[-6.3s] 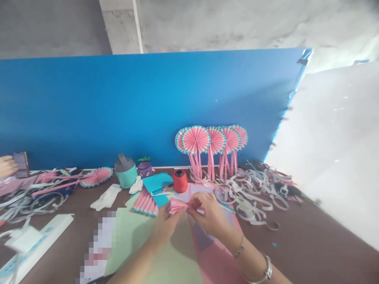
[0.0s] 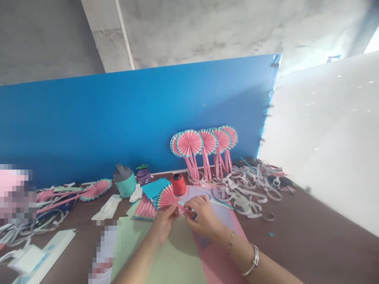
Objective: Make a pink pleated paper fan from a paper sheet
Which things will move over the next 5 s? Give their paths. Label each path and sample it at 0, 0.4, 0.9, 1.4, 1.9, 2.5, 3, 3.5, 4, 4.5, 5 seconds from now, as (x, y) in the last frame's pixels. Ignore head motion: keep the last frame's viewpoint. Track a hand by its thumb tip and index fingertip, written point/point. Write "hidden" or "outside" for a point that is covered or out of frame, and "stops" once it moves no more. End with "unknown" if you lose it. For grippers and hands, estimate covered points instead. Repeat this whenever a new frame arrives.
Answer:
right hand: (189, 213)/(184, 211) (187, 214)/(184, 212) (186, 210)/(184, 199) (194, 198)/(189, 198) (198, 198)/(195, 196) (189, 201)/(188, 194) (183, 216)/(180, 209) (187, 203)/(188, 210) (190, 201)/(197, 212) (187, 204)/(191, 210) (188, 204)/(193, 211)

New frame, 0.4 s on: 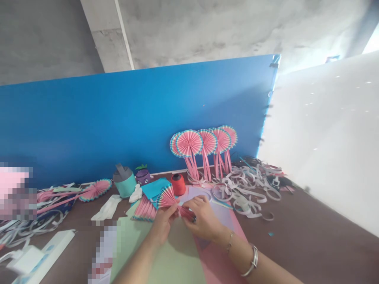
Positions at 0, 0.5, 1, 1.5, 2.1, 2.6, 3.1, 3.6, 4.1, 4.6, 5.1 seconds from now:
left hand: (178, 204)/(179, 202) (172, 200)/(173, 198) (173, 201)/(175, 200) (179, 206)/(179, 204) (174, 201)/(175, 198) (172, 199)/(173, 195) (176, 203)/(177, 201) (179, 207)/(180, 201) (177, 205)/(178, 201) (180, 207)/(181, 199) (178, 204)/(178, 199)
right hand: (186, 215)/(184, 212) (186, 210)/(184, 199) (193, 198)/(189, 198) (198, 198)/(195, 196) (189, 201)/(187, 194) (183, 216)/(180, 209) (186, 204)/(188, 210) (190, 201)/(197, 212) (187, 204)/(190, 210) (188, 204)/(193, 211) (190, 200)/(196, 212)

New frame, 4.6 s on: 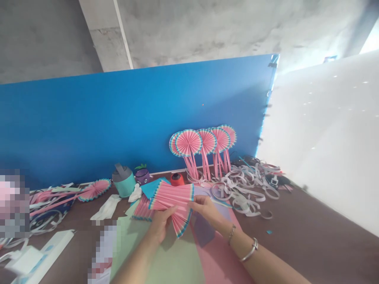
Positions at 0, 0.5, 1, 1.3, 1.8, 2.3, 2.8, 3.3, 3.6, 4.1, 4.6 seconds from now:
left hand: (180, 206)/(180, 198) (178, 203)/(177, 198) (178, 204)/(177, 196) (180, 207)/(178, 197) (179, 205)/(178, 196) (178, 203)/(177, 197) (179, 206)/(180, 199) (176, 202)/(174, 195) stops
right hand: (187, 204)/(192, 210) (189, 199)/(195, 211) (187, 205)/(191, 210) (189, 202)/(195, 209) (188, 203)/(194, 209) (185, 208)/(182, 209) (186, 204)/(186, 208) (184, 210)/(183, 206) (185, 208)/(191, 212) (187, 200)/(192, 208) (186, 206)/(188, 210)

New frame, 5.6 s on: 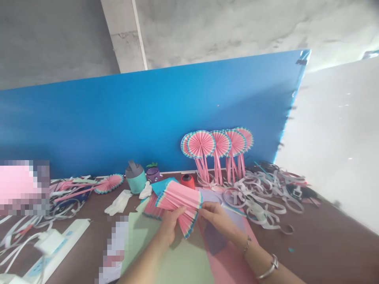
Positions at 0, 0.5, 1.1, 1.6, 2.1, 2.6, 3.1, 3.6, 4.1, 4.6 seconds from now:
pink pleated paper with blue edges: (181, 203) (181, 205) (184, 206) (183, 203) (181, 203) (184, 202) (185, 201) (180, 200) (187, 208) (185, 209)
left hand: (187, 207)/(187, 202) (176, 197)/(175, 196) (170, 197)/(170, 195) (184, 202)/(183, 198) (186, 203)/(187, 200) (187, 203)/(188, 199) (185, 200)/(187, 197) (178, 197)/(182, 197) (185, 202)/(187, 199) (189, 204)/(189, 199)
right hand: (198, 211)/(200, 218) (201, 212)/(201, 213) (203, 211)/(202, 214) (200, 205)/(199, 207) (198, 212)/(199, 213) (201, 201)/(208, 211) (204, 199)/(209, 209) (195, 220)/(192, 225) (205, 198)/(201, 199) (198, 207)/(198, 208)

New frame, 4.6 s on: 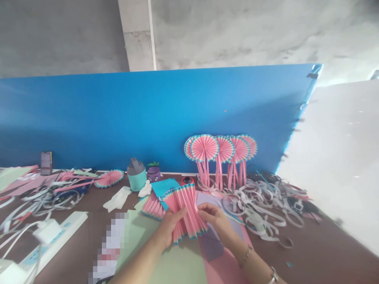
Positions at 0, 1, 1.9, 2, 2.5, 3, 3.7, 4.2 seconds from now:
pink pleated paper with blue edges: (185, 211) (189, 222) (188, 220) (189, 223) (188, 218) (191, 213) (181, 212) (185, 215)
left hand: (189, 207)/(189, 202) (197, 213)/(197, 211) (195, 214)/(198, 209) (197, 217)/(199, 209) (198, 220)/(201, 211) (194, 215)/(191, 207) (179, 210)/(178, 214) (186, 214)/(186, 214)
right hand: (198, 211)/(198, 212) (192, 217)/(197, 220) (192, 224)/(190, 221) (193, 223)/(191, 222) (192, 227)/(190, 224) (196, 216)/(195, 219) (205, 212)/(199, 212) (196, 226)/(186, 214)

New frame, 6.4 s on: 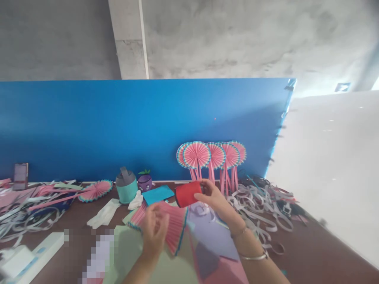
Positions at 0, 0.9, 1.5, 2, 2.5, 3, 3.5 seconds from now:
red thread spool: (189, 193) (154, 198) (153, 197) (152, 197) (156, 198) (159, 200) (156, 198)
left hand: (167, 214)/(163, 205) (147, 204)/(159, 193) (146, 205)/(159, 195) (146, 204)/(157, 193) (151, 208)/(161, 194) (153, 205)/(158, 196) (147, 204)/(157, 196)
right hand: (194, 195)/(196, 184) (206, 221)/(205, 223) (219, 186)/(220, 192) (226, 183)/(231, 192) (185, 220)/(180, 223) (191, 232)/(195, 243) (231, 204)/(239, 220)

